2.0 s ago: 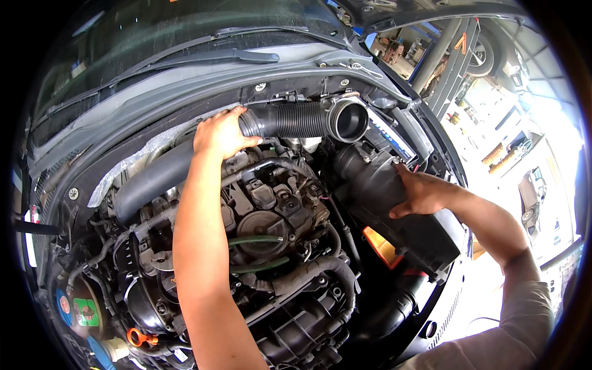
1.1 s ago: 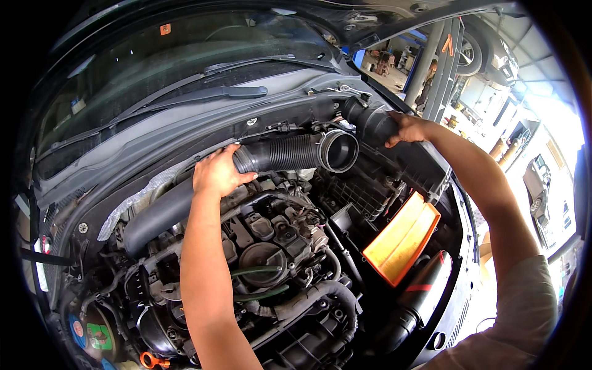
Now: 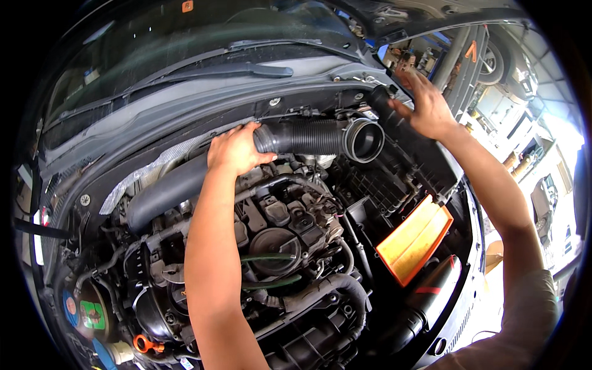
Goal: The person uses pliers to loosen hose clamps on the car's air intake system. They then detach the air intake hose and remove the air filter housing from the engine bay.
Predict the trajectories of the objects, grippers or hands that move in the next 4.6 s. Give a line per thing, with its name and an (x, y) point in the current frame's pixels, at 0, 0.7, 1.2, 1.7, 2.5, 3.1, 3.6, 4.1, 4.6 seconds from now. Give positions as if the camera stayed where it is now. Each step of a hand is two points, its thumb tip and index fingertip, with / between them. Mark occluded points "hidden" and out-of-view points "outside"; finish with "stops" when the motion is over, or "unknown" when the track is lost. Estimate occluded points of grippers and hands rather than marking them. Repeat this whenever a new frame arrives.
black plastic air filter housing cover: (421, 155) (413, 175) stops
black ribbed air intake hose: (301, 137) (318, 142) (326, 155) (328, 156) (328, 152) (334, 144) (327, 145) stops
left hand: (272, 159)/(254, 128) (269, 159)/(255, 123) (272, 151)/(252, 113) (236, 128)/(222, 133) (226, 132)/(221, 134) (225, 130)/(217, 132) (229, 127)/(224, 128) (230, 129)/(225, 128) (232, 130)/(222, 134)
right hand: (385, 107)/(394, 70) (286, 154)/(280, 130) (280, 161)/(277, 120) (286, 154)/(276, 117) (284, 156)/(292, 137) (284, 168)/(287, 138) (284, 157)/(293, 130) (286, 156)/(292, 129) (281, 161)/(285, 132)

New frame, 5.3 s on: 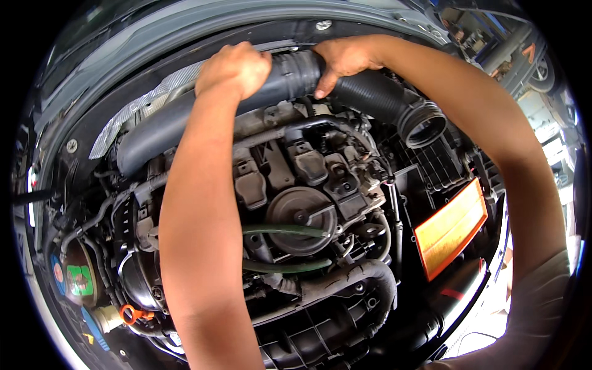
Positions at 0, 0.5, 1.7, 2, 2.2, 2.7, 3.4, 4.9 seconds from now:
black ribbed air intake hose: (365, 92) (370, 93) (319, 76) (404, 115) (408, 111) (377, 90) (371, 88) (373, 89)
left hand: (263, 54)/(244, 62) (262, 55)/(243, 61) (325, 46)/(311, 59) (310, 42)/(300, 48) (311, 41)/(301, 42) (294, 37)/(293, 49) (245, 113)/(226, 68) (246, 112)/(226, 64)
right hand: (321, 101)/(312, 69) (314, 102)/(322, 86) (356, 112)/(338, 57) (347, 106)/(340, 49) (350, 103)/(339, 46) (317, 101)/(309, 63) (317, 94)/(310, 61) (317, 97)/(309, 65)

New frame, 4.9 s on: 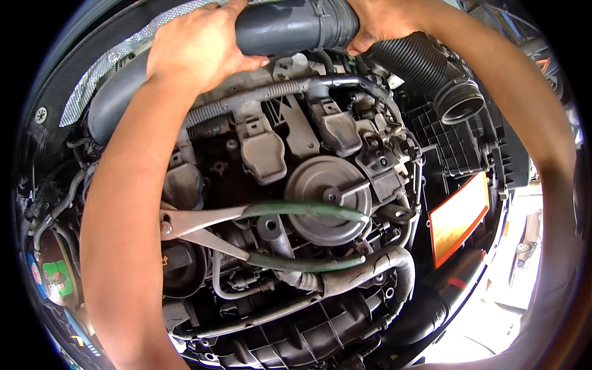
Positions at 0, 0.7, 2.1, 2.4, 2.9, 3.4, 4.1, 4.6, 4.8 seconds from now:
black ribbed air intake hose: (412, 57) (327, 30) (388, 62) (390, 62) (391, 56) (377, 40) (407, 47) stops
green-handled pliers: (240, 231) (240, 231) (240, 231) (240, 231) (240, 231) (240, 231) (282, 183) hidden outside
left hand: (256, 60)/(235, 3) (242, 71)/(224, 12) (243, 69)/(226, 11) (245, 70)/(224, 12) (251, 66)/(228, 5) (268, 69)/(238, 16) (303, 184)/(307, 138) unknown
right hand: (344, 53)/(336, 18) (341, 63)/(334, 12) (342, 60)/(331, 10) (336, 55)/(336, 25) (336, 51)/(324, 15) (324, 204)/(314, 143) (365, 232)/(356, 188) unknown

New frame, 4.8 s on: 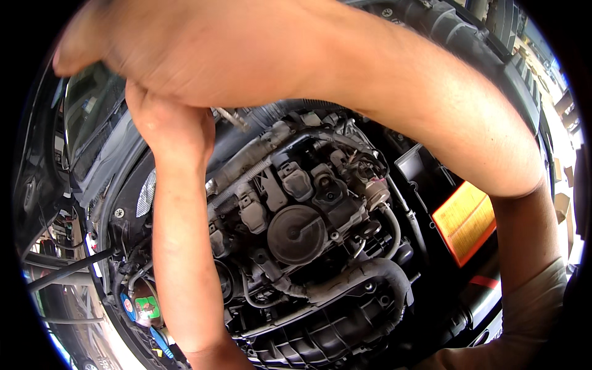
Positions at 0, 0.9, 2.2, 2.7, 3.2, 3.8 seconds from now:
green-handled pliers: (227, 116) (224, 96) (231, 113) (196, 123) (210, 92) (218, 64)
left hand: (147, 50)/(168, 38) (171, 36)/(195, 24) (244, 95)/(215, 64) (241, 101)/(200, 75) (255, 121)/(218, 100) (253, 115)/(221, 101)
right hand: (75, 50)/(104, 40) (159, 98)/outside unknown

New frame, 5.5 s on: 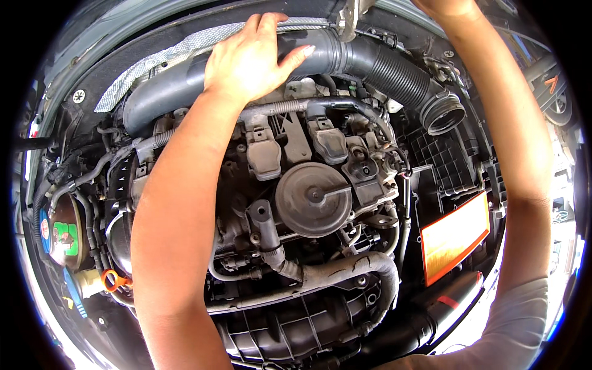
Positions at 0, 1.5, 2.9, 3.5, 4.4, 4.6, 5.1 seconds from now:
black plastic air filter housing cover: (493, 176) (493, 176) (493, 176) (493, 176) (477, 145) (495, 150) (481, 218)
green-handled pliers: (353, 11) (483, 83) outside outside outside outside outside
left hand: (307, 51)/(276, 19) (303, 47)/(274, 21) (427, 357)/(401, 353) outside outside outside outside

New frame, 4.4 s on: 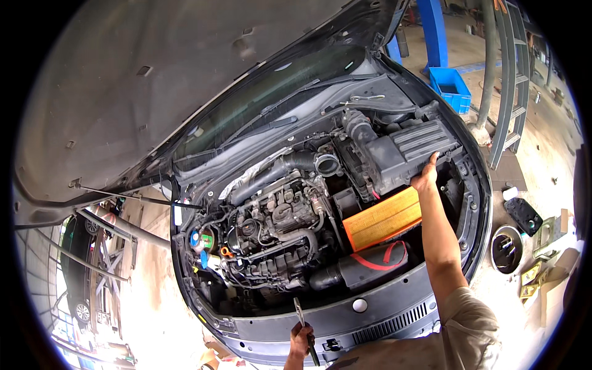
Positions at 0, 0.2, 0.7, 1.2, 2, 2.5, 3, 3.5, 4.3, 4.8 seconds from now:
black plastic air filter housing cover: (404, 153) (408, 150) (393, 207) (386, 208) (385, 209) (384, 208) (385, 209) (386, 208) (363, 215) (363, 215)
green-handled pliers: (303, 326) (312, 325) (324, 335) (322, 333) (322, 331) (322, 331) (323, 326) (322, 320) (314, 302) (301, 229)
left hand: (309, 327)/(308, 328) (317, 329)/(317, 330) (328, 337)/(330, 337) (325, 336)/(328, 336) (326, 334)/(328, 334) (326, 333)/(328, 333) (327, 331)/(330, 331) (328, 328)/(327, 327) (317, 300)/(320, 306) (314, 213)/(317, 215)
right hand: (435, 149)/(416, 151) (440, 146)/(421, 148) (436, 199)/(417, 195) (429, 201)/(410, 194) (429, 201)/(412, 195) (430, 200)/(414, 194) (428, 201)/(417, 201) (427, 208)/(419, 216) (398, 231)/(409, 213) (297, 227)/(293, 221)

